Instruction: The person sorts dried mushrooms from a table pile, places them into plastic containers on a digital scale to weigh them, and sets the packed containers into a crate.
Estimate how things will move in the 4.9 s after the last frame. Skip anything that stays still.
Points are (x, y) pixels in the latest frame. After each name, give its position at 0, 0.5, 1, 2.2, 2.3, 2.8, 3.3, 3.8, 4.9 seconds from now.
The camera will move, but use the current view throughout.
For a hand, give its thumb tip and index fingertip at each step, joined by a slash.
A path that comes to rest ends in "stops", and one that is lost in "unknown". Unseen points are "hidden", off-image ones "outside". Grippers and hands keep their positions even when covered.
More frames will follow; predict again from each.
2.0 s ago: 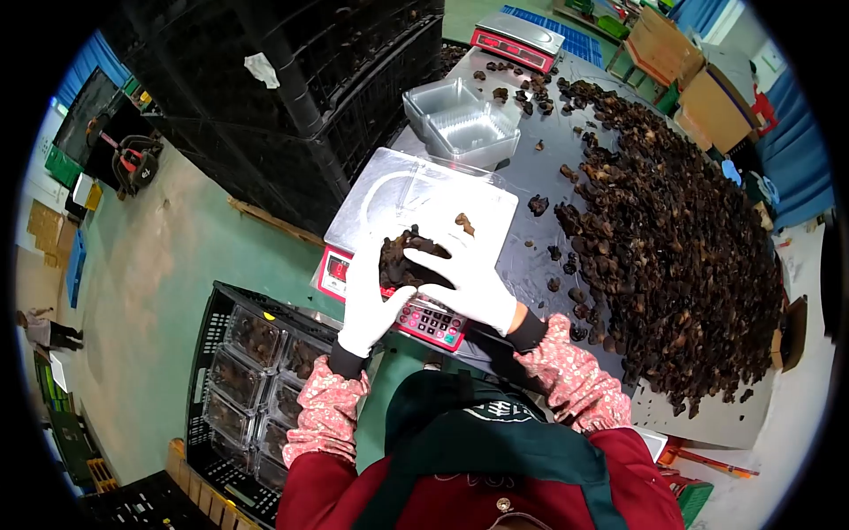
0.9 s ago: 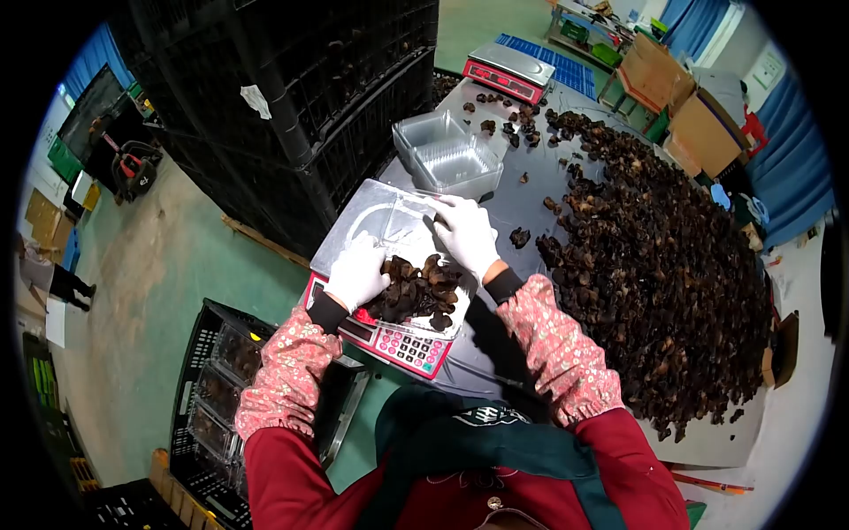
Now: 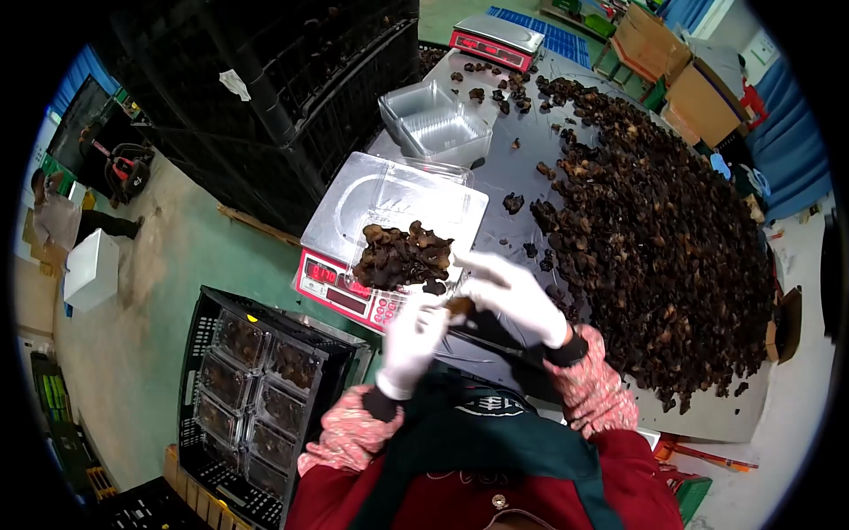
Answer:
small dark mushroom piece: hidden hidden hidden (449, 316) (398, 296) hidden hidden hidden hidden
left hand: (442, 312)/(438, 300) (516, 329)/(516, 326) (529, 280)/(532, 274) (443, 313)/(443, 297) (394, 289)/(390, 270) (383, 259)/(372, 226) (408, 271)/(402, 228) (426, 264)/(413, 230) (389, 306)/(394, 296)
right hand: (474, 283)/(461, 266) (612, 441)/(613, 439) (553, 329)/(584, 304) (572, 300)/(574, 294) (575, 297)/(576, 292) (426, 243)/(429, 227) (425, 258)/(418, 245) (521, 229)/(503, 222) (556, 283)/(553, 273)

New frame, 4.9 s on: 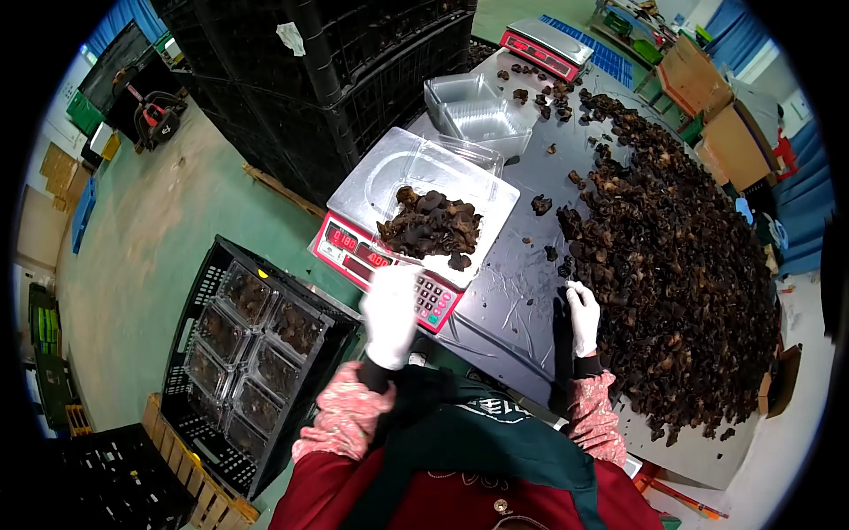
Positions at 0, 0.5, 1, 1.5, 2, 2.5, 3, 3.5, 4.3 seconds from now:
clear plastic clamshell container: (435, 212) (440, 213) (431, 227) (439, 235) (438, 226) (431, 233) (212, 406) hidden hidden
left hand: (408, 278)/(415, 269) (387, 231)/(385, 222) (368, 237)/(379, 225) (378, 246)/(388, 236) (328, 286)/(342, 282) (388, 320)/(396, 306) (203, 424)/(201, 421) (173, 388)/(164, 389) (489, 134)/(481, 131)
right hand: (571, 289)/(570, 279) (493, 169)/(506, 162) (480, 255)/(490, 254) (481, 277)/(470, 287) (529, 281)/(513, 283) (460, 200)/(464, 186) (368, 358)/(355, 342) (405, 347)/(403, 335) (551, 421)/(547, 416)

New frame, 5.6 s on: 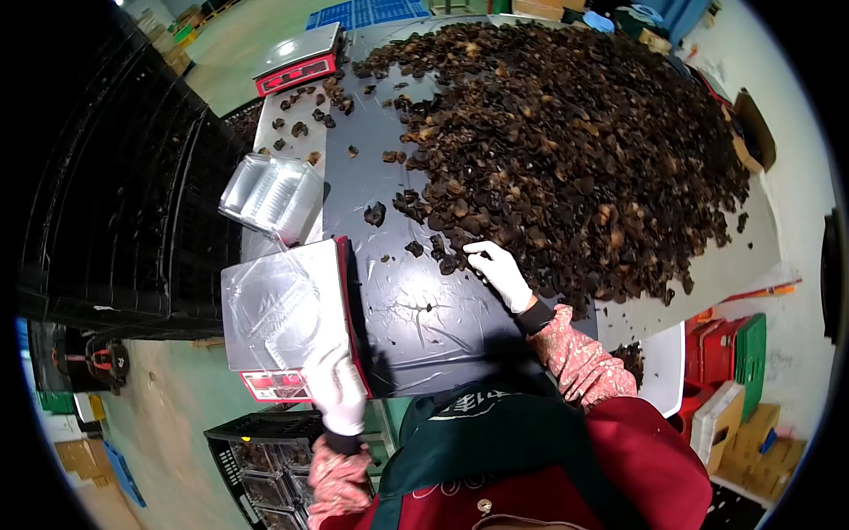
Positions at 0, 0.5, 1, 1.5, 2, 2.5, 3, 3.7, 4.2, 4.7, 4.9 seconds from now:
large brown mushroom piece: hidden hidden hidden hidden (339, 277) (407, 223) stops
handful of dried mushrooms: hidden hidden (477, 221) (282, 290) (302, 327) stops
handful of dried mushrooms: hidden hidden hidden hidden hidden hidden hidden (477, 281) (464, 280) (515, 272) (515, 281)
left hand: (346, 353)/(344, 345) (389, 223)/(378, 207) (418, 259)/(414, 251) (276, 339)/(273, 334) (278, 332)/(269, 316) (420, 274)/(402, 249) (425, 282)/(422, 276) (426, 301)/(423, 293) (296, 333)/(279, 315) (455, 296)/(446, 278) (449, 287)/(444, 281)
right hand: (472, 260)/(464, 253) (408, 224)/(393, 199) (477, 224)/(471, 213) (281, 300)/(277, 285) (376, 267)/(373, 248) (468, 309)/(462, 286) (458, 297)/(464, 247) (484, 304)/(490, 257) (454, 279)/(450, 267) (514, 257)/(511, 255) (519, 269)/(514, 266)

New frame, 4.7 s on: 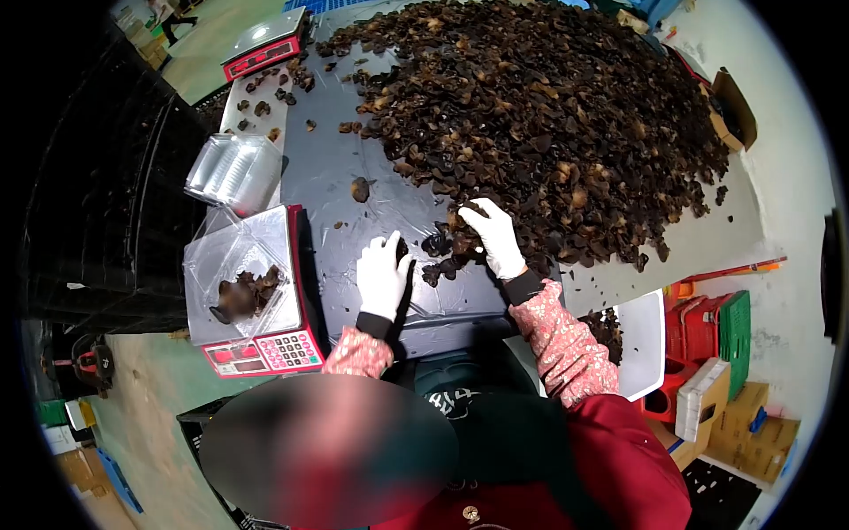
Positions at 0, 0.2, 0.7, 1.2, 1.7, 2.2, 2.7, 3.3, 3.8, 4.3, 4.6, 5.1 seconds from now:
large brown mushroom piece: (359, 189) (359, 189) (359, 189) (359, 189) (359, 189) (359, 189) (359, 189) (356, 185) (404, 228) (509, 271) (452, 274) hidden
handful of dried mushrooms: (464, 228) (464, 237) (223, 269) hidden hidden hidden hidden hidden hidden hidden hidden hidden
handful of dried mushrooms: hidden hidden hidden (444, 251) (444, 251) (434, 240) (470, 258) (445, 268) (489, 278) (547, 305) (528, 303) hidden
left hand: (406, 258)/(396, 239) (399, 248)/(395, 243) (213, 320)/(207, 314) (230, 329)/(219, 308) (402, 283)/(392, 251) (396, 278)/(399, 266) (349, 197)/(347, 193) (363, 186)/(348, 186) (396, 216)/(422, 215) (508, 257)/(525, 260) (453, 265)/(461, 261) (204, 309)/(199, 299)
right hand: (462, 213)/(460, 212) (467, 223)/(462, 221) (219, 279)/(223, 266) (312, 296)/(303, 271) (500, 310)/(501, 295) (437, 258)/(438, 230) (491, 255)/(476, 242) (443, 272)/(448, 244) (505, 257)/(478, 254) (545, 317)/(552, 294) (527, 318)/(537, 279) (262, 269)/(253, 260)

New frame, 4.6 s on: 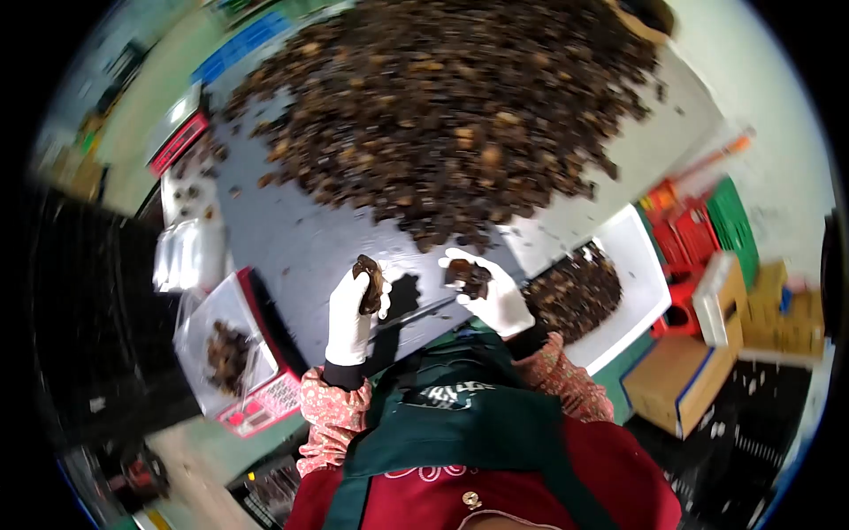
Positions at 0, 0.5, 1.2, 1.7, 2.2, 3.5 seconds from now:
clear plastic clamshell container: (223, 347) (223, 347) (223, 347) (223, 347) (222, 346) (205, 370)
left hand: (364, 277)/(377, 267) (199, 382)/(193, 375) (215, 411)/(212, 403) (296, 356)/(291, 342) (209, 374)/(202, 372) (313, 380)/(306, 377)
right hand: (460, 297)/(456, 257) (217, 339)/(211, 333) (208, 343)/(199, 338) (346, 296)/(339, 295) (241, 335)/(233, 322) (368, 252)/(358, 242)

